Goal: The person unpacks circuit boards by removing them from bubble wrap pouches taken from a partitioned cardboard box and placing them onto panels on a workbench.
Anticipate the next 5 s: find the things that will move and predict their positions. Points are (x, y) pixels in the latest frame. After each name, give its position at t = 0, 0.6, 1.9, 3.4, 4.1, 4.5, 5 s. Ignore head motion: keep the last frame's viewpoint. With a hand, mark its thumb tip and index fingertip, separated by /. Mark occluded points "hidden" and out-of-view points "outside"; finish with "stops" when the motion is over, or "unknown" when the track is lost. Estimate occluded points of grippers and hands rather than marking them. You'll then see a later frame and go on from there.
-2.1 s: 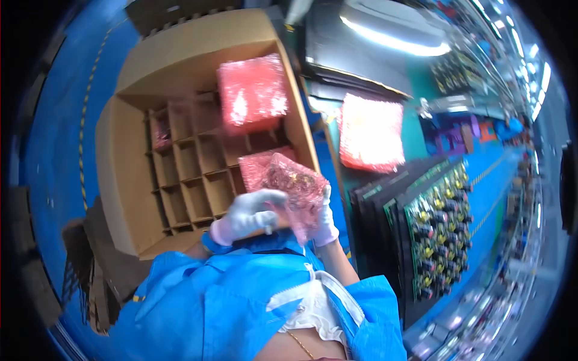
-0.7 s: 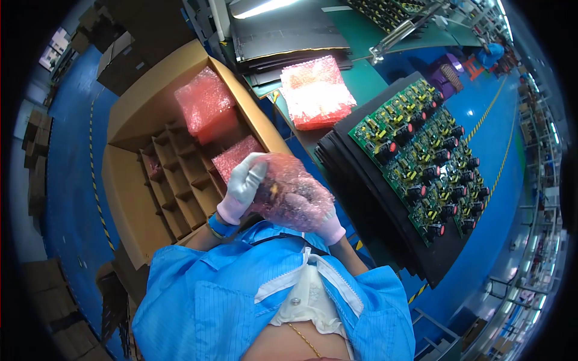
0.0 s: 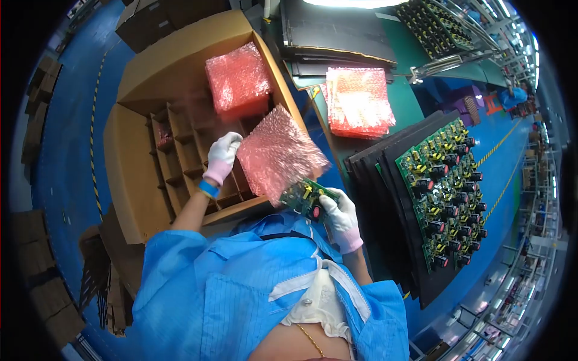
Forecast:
pink bubble wrap pouch: (280, 155) (270, 159) (257, 146) stops
green circuit board: (309, 199) (360, 224) (452, 265) hidden hidden (451, 269) (451, 269)
pink bubble wrap pouch: (163, 136) (163, 136) (163, 136) (162, 130) (256, 148) (304, 186) (330, 195)
green circuit board: hidden hidden hidden hidden (262, 149) (297, 184) (311, 186)
left hand: (238, 142)/(240, 139) (264, 164)/(268, 146) (289, 177)/(289, 170) (169, 138)/(168, 133) (235, 147)/(245, 144) (281, 158)/(287, 153) (309, 156)/(322, 163)
right hand: (325, 196)/(322, 191) (382, 228)/(381, 219) (467, 276)/(471, 276) (260, 171)/(264, 168) (281, 152)/(276, 143) (336, 178)/(312, 167) (365, 201)/(358, 198)

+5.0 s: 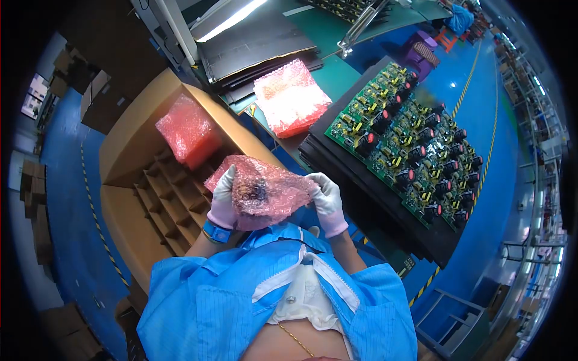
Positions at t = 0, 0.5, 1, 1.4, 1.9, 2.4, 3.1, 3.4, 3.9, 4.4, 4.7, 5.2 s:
pink bubble wrap pouch: (266, 191) (260, 189) (241, 169) (231, 181) stops
green circuit board: (256, 191) (255, 192) (263, 168) (265, 196) (299, 198) (398, 232) (442, 238) stops
left hand: (234, 166)/(247, 167) (228, 167)/(238, 171) (218, 183)/(220, 183) (208, 181)/(206, 179) (241, 194)/(242, 173) (250, 191)/(249, 179) (250, 195)/(252, 192) (251, 196)/(252, 192) (214, 202)/(213, 197) (144, 225)/(143, 220) (243, 104)/(245, 98) (290, 101)/(282, 102)
right hand: (304, 183)/(302, 184) (279, 200)/(282, 178) (273, 175)/(270, 167) (272, 191)/(272, 190) (313, 191)/(314, 186) (429, 234)/(421, 225) (457, 240)/(461, 236) (471, 238)/(477, 234) (272, 223)/(272, 209) (221, 204)/(222, 196) (227, 208)/(231, 205) (233, 207)/(238, 205)

